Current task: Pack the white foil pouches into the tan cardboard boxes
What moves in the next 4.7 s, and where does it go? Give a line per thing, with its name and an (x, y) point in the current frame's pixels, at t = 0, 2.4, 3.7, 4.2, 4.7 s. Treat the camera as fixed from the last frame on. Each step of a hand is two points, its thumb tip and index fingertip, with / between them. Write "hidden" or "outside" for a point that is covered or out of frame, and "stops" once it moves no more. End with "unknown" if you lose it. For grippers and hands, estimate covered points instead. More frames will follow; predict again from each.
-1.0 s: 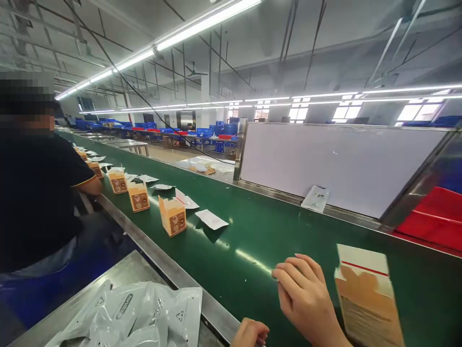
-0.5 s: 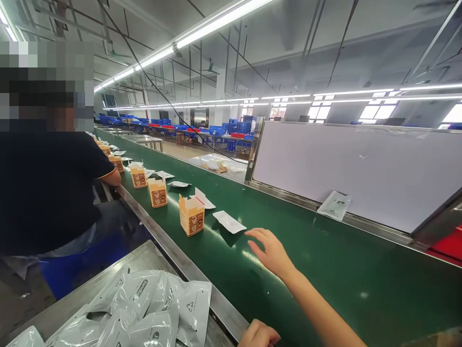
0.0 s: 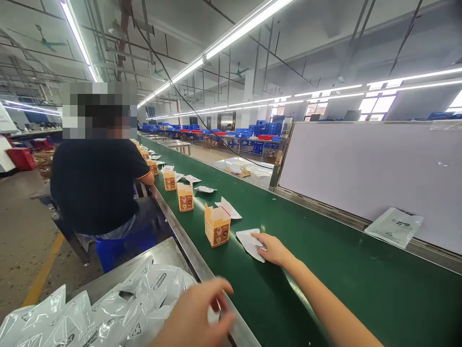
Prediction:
tan cardboard box: (186, 197) (186, 197) (256, 260) (340, 273) hidden
white foil pouch: (230, 210) (230, 210) (260, 281) hidden hidden
tan cardboard box: (170, 178) (170, 178) (170, 178) (170, 178) (203, 199)
left hand: (223, 292)/(222, 279) (206, 234)/(190, 208) (234, 277)/(244, 251) (261, 293)/(255, 260) (201, 217)/(182, 202)

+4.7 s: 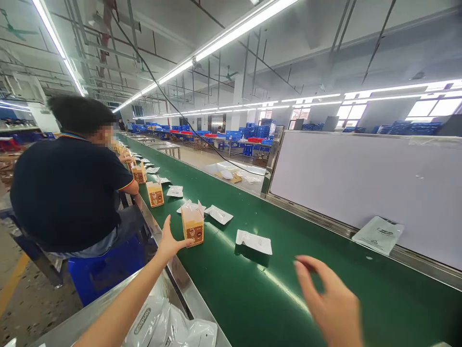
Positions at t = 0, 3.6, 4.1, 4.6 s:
left hand: (192, 238)/(170, 218) outside/(222, 330) outside/(227, 336) (202, 329)/(201, 313)

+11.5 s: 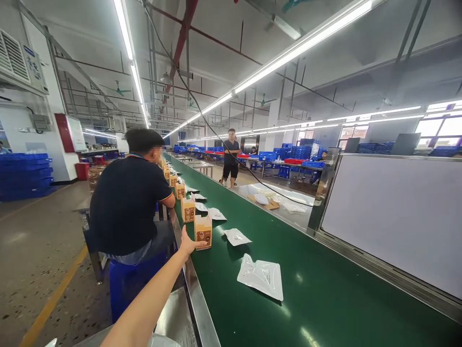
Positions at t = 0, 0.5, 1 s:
tan cardboard box: (203, 231) (207, 238) outside
left hand: (206, 241)/(185, 226) (209, 243)/(202, 228) outside/(285, 339)

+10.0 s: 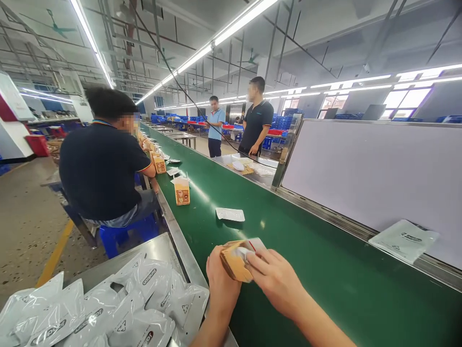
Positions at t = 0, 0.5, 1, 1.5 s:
tan cardboard box: (238, 261) (278, 295) hidden hidden
left hand: (237, 265)/(223, 249) (259, 311)/(249, 270) unknown
right hand: (252, 266)/(245, 271) (283, 301)/(269, 294) unknown

